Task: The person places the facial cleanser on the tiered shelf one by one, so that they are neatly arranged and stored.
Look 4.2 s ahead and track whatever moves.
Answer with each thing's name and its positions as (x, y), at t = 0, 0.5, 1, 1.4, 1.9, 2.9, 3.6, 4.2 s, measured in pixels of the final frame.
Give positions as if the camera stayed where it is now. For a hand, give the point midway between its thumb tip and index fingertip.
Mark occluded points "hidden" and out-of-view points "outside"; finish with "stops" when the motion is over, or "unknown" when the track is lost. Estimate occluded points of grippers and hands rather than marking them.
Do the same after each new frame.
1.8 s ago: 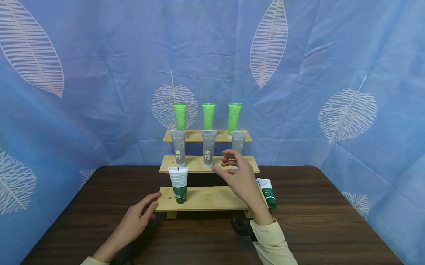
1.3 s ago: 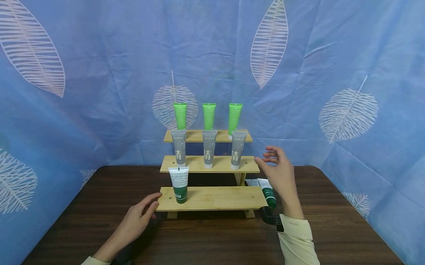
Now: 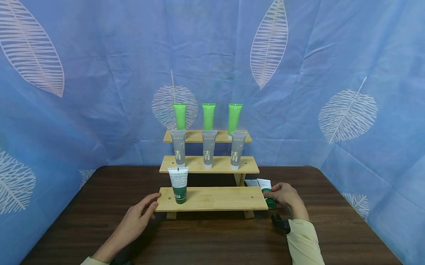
white and dark green cleanser tube: (267, 191) (271, 191) (275, 191) (280, 189) (283, 191) (279, 152) (252, 149) (235, 155)
right hand: (273, 193) (281, 191) (281, 191) (285, 192) (288, 191) (288, 156) (261, 154) (241, 158)

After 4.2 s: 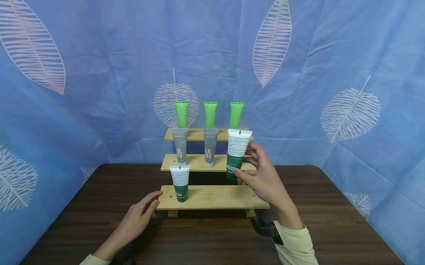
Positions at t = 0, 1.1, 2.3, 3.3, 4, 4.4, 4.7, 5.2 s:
white and dark green cleanser tube: (236, 153) (221, 161) (217, 168) (212, 180) stops
right hand: (243, 157) (227, 166) (222, 171) (217, 183) (217, 184) (232, 174) (259, 164) (276, 176)

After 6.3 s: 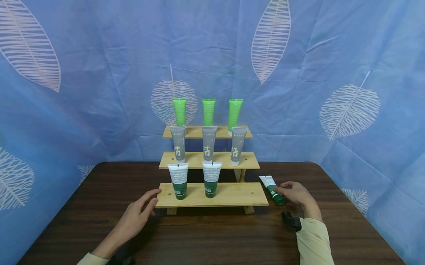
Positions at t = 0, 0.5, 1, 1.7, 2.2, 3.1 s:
white and dark green cleanser tube: (272, 190) (272, 190) (281, 174) (277, 153) (257, 166) (243, 176)
right hand: (282, 188) (278, 188) (288, 173) (285, 154) (265, 169) (249, 178)

